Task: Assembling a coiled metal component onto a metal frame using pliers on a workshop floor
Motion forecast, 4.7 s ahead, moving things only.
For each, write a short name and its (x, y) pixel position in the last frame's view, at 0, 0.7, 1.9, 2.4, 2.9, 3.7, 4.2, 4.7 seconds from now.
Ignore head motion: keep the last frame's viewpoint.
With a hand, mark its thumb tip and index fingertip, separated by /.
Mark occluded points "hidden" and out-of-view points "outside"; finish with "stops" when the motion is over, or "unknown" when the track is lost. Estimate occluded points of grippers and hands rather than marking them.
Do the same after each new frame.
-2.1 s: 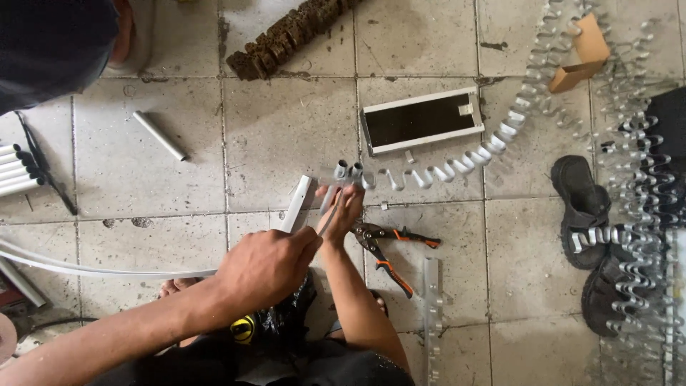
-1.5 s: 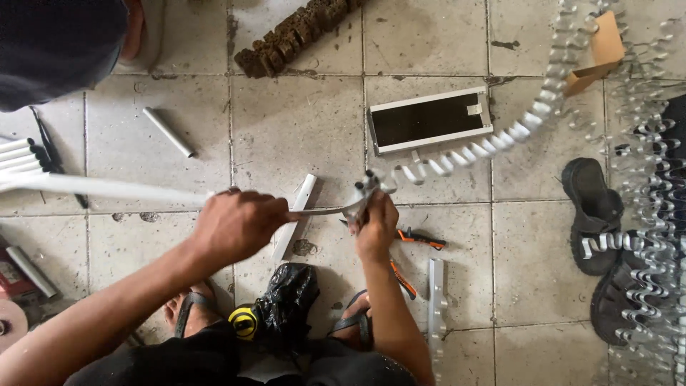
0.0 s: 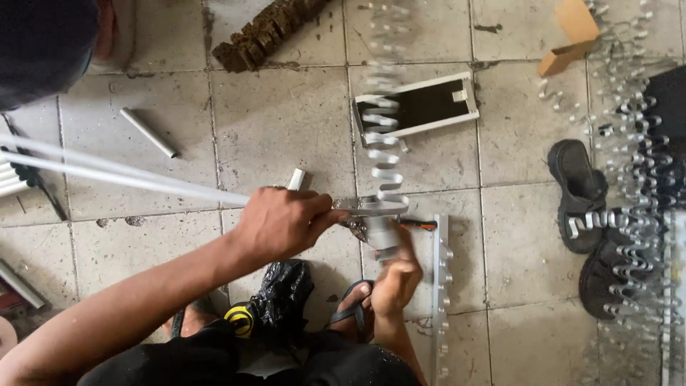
metal bending jig with two tube pegs: (382, 223) (391, 226) (329, 146) (352, 158) (349, 154) (357, 219) (363, 226) (361, 228)
pair of long aluminium strips, partly wavy: (367, 207) (373, 221) (338, 165) (336, 173) (339, 169) (339, 224) (345, 209) (348, 217)
left hand: (347, 215)/(315, 225) (343, 223)/(309, 233) (342, 208)/(339, 201) (299, 211)/(304, 188) (308, 208)/(311, 202) (297, 200)/(285, 202) (330, 188)/(314, 188) (327, 215)/(302, 219)
right hand: (414, 263)/(388, 217) (392, 243)/(391, 230) (325, 146)/(348, 140) (360, 168)/(352, 170) (342, 158)/(344, 158) (368, 203)/(350, 220) (372, 217)/(344, 231) (356, 241)/(367, 232)

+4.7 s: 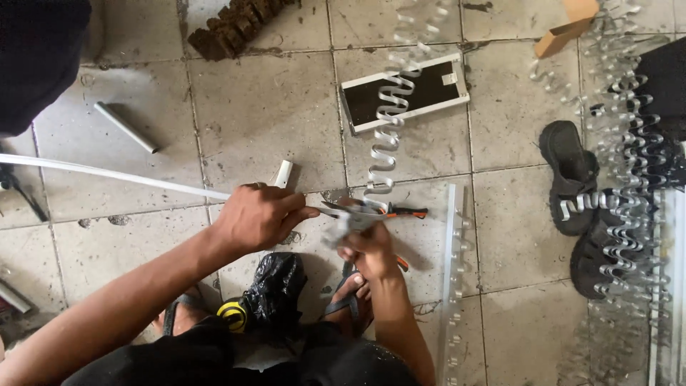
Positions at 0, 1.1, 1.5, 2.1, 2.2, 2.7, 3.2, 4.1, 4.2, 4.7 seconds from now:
metal bending jig with two tube pegs: (353, 222) (315, 145) (317, 149) (341, 164) (334, 160) (339, 159) (334, 202) (374, 207) (353, 210) (376, 210)
pair of long aluminium strips, partly wavy: (339, 212) (318, 166) (317, 167) (327, 181) (321, 181) (319, 192) (313, 207) (347, 190) (334, 193) (350, 202)
left hand: (316, 212)/(290, 216) (327, 234)/(323, 206) (311, 231)/(316, 216) (289, 242)/(288, 252) (287, 242)/(286, 253) (283, 227)/(280, 242) (276, 177)/(269, 182) (312, 184)/(293, 187) (314, 191)/(296, 195) (317, 201)/(296, 202)
right hand: (347, 236)/(359, 226) (300, 153)/(323, 151) (304, 154)/(323, 144) (366, 179)/(332, 165) (344, 169)/(326, 161) (352, 157)/(334, 171) (344, 182)/(323, 208) (399, 223)/(381, 203) (363, 217)/(362, 198) (379, 226)/(376, 218)

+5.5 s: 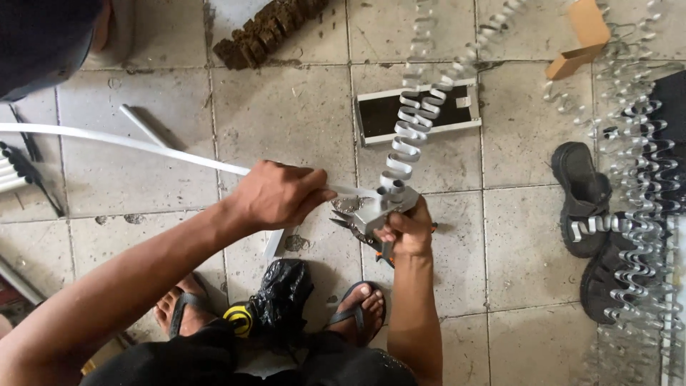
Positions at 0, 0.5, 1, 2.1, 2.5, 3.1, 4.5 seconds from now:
metal bending jig with two tube pegs: (386, 206) (392, 186) (332, 159) (349, 166) (340, 163) (354, 184) (379, 227)
pair of long aluminium strips, partly wavy: (364, 193) (365, 169) (337, 181) (331, 179) (334, 189) (337, 205) (353, 211)
left hand: (331, 193)/(314, 193) (288, 192)/(282, 199) (333, 233)/(334, 219) (309, 223)/(322, 205) (304, 226)/(317, 212) (298, 218)/(302, 219) (330, 219)/(301, 224)
right hand: (392, 217)/(383, 205) (387, 190)/(395, 191) (321, 173)/(337, 159) (361, 171)/(335, 163) (347, 168)/(335, 175) (372, 175)/(351, 189) (405, 233)/(374, 224)

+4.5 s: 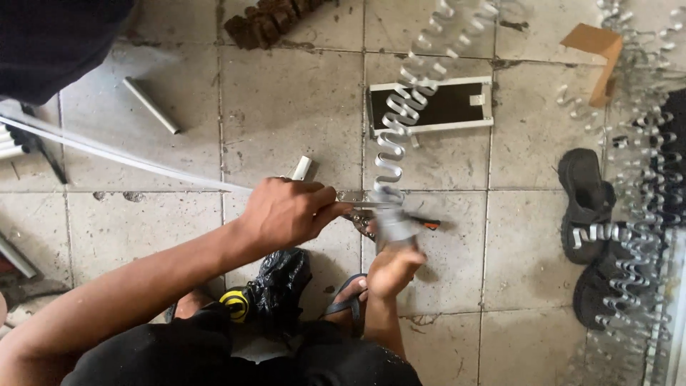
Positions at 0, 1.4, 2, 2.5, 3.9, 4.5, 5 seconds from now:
metal bending jig with two tube pegs: (392, 222) (404, 183) (334, 155) (379, 164) (361, 171) (355, 194) (372, 189)
pair of long aluminium strips, partly wavy: (370, 204) (372, 183) (350, 179) (362, 184) (347, 188) (339, 193) (352, 169)
left hand: (348, 210)/(317, 212) (303, 228)/(298, 239) (367, 229)/(367, 218) (321, 240)/(305, 252) (306, 213)/(303, 217) (311, 152)/(300, 159) (324, 151)/(307, 153)
right hand: (419, 230)/(387, 218) (393, 188)/(400, 191) (322, 153)/(340, 150) (377, 166)/(374, 174) (378, 169)/(359, 176) (362, 183)/(344, 203) (383, 180)/(354, 186)

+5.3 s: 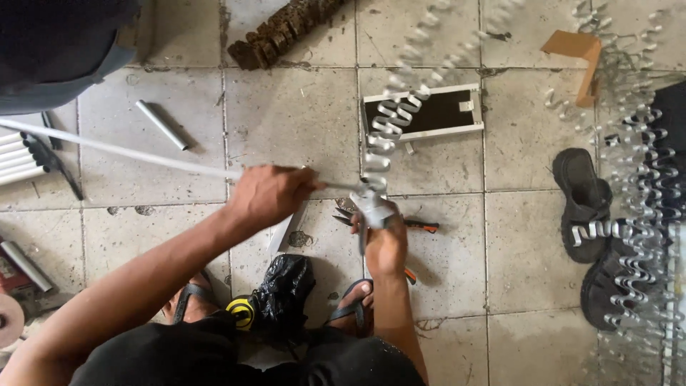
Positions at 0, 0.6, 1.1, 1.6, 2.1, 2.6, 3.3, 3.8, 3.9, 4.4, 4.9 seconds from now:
metal bending jig with two tube pegs: (373, 208) (369, 204) (339, 162) (333, 157) (353, 164) (345, 164) (363, 213) (388, 204) (372, 211) (375, 209) (367, 176)
pair of long aluminium strips, partly wavy: (352, 188) (348, 192) (336, 178) (335, 171) (340, 183) (337, 186) (345, 198) (363, 185) (353, 191) (356, 198) (341, 174)
left hand: (321, 178)/(299, 194) (306, 187)/(286, 199) (329, 219)/(328, 215) (335, 209)/(336, 208) (321, 220)/(316, 229) (320, 221)/(315, 229) (330, 179)/(324, 180) (330, 181)/(312, 186) (332, 186)/(312, 191) (329, 193)/(309, 202) (306, 218)/(307, 222)
right hand: (389, 216)/(373, 196) (368, 211)/(372, 204) (325, 164)/(339, 160) (329, 173)/(340, 170) (356, 161)/(352, 162) (355, 164)/(350, 164) (369, 198)/(344, 214) (406, 214)/(386, 204) (383, 222)/(378, 204) (377, 222)/(377, 207) (355, 179)/(373, 172)

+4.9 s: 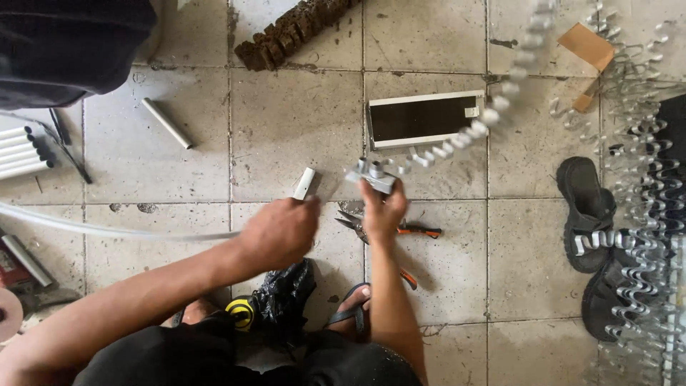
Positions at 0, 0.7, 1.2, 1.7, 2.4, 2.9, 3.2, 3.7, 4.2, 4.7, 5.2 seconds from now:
metal bending jig with two tube pegs: (371, 177) (325, 168) (362, 172) (354, 174) (373, 176) (373, 175) (374, 175) (365, 180) (370, 220) (365, 222) (387, 214)
pair of long aluminium strips, partly wavy: (345, 174) (333, 184) (348, 191) (345, 196) (357, 203) (357, 202) (358, 200) (353, 203) (350, 230) (343, 203) (359, 202)
left hand: (310, 217)/(310, 221) (339, 230)/(331, 232) (321, 225)/(313, 241) (325, 228)/(316, 240) (289, 154)/(285, 150) (271, 179)/(285, 146) (334, 226)/(335, 225) (309, 230)/(299, 252) (318, 213)/(290, 216) (337, 192)/(311, 185) (337, 197)/(302, 200)
right hand: (359, 179)/(376, 173) (321, 173)/(342, 163) (366, 170)/(357, 183) (351, 180)/(349, 188) (390, 175)/(372, 183) (392, 176)/(372, 184) (392, 172)/(375, 180) (380, 172)/(364, 182) (374, 207)/(356, 218) (371, 208)/(342, 224) (426, 225)/(395, 217)

